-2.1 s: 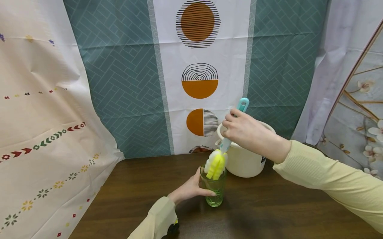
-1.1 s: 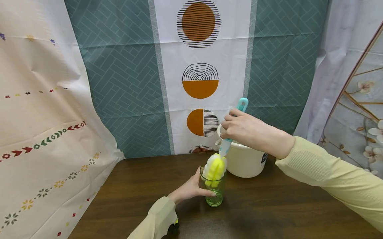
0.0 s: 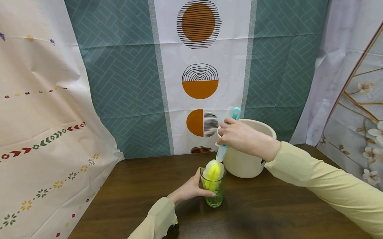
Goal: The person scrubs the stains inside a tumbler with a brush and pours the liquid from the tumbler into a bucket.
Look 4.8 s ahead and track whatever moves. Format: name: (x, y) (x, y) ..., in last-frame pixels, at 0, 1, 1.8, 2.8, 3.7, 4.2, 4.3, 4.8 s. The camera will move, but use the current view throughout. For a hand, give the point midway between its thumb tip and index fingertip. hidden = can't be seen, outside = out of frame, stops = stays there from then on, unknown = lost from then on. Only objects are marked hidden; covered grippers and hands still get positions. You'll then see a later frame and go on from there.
sponge bottle brush with teal handle: (222, 151) (220, 162) stops
right hand: (221, 144) (221, 152) (219, 156) (220, 156) (220, 152) stops

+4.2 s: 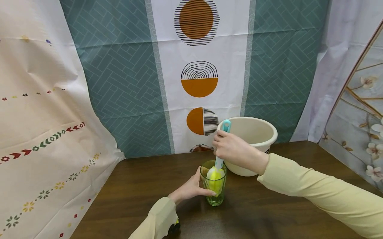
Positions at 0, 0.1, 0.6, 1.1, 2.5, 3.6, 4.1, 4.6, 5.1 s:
sponge bottle brush with teal handle: (219, 162) (219, 162) (218, 163) (220, 160) (219, 156) (222, 151) (219, 150) (219, 147) (221, 147)
right hand: (221, 152) (220, 152) (219, 151) (221, 150) (222, 144) (222, 143) (221, 141) (222, 138) (224, 137)

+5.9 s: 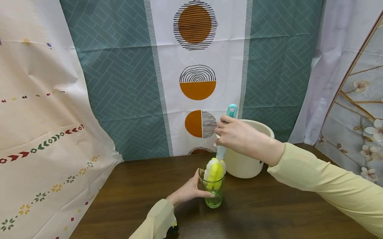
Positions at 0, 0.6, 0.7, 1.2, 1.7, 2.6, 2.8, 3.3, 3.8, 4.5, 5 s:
sponge bottle brush with teal handle: (221, 150) (217, 150) (217, 149) (220, 146) (221, 146) (220, 152) (220, 154) (218, 159) (217, 164) (216, 167) (215, 168)
right hand: (222, 142) (220, 140) (220, 140) (223, 137) (225, 137) (222, 144) (221, 146) (219, 149) (217, 154) (216, 158) (216, 159)

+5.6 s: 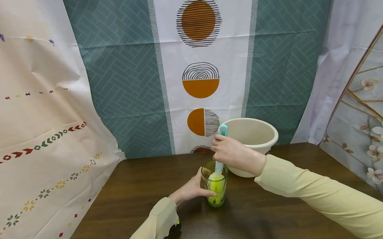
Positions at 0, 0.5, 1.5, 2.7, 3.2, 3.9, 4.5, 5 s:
sponge bottle brush with teal handle: (219, 165) (220, 163) (220, 160) (221, 161) (221, 159) stops
right hand: (220, 157) (220, 153) (223, 150) (223, 149) stops

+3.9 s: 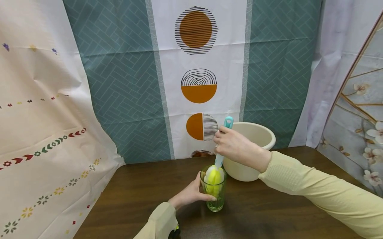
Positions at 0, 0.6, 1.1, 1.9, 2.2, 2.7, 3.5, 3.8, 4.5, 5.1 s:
sponge bottle brush with teal handle: (219, 159) (220, 158) (220, 160) (217, 159) (217, 158) (219, 155) (222, 155) (220, 155) (219, 151) (222, 149)
right hand: (221, 150) (222, 149) (221, 150) (218, 150) (217, 147) (221, 145) (223, 145) (223, 146) (223, 142) (225, 139)

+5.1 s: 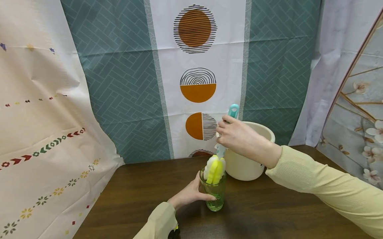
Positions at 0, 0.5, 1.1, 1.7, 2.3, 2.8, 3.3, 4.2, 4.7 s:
sponge bottle brush with teal handle: (221, 149) (224, 149) (222, 154) (219, 158) (219, 163) (218, 167) stops
right hand: (224, 139) (226, 140) (223, 144) (219, 149) (220, 153) (218, 156) (218, 159) stops

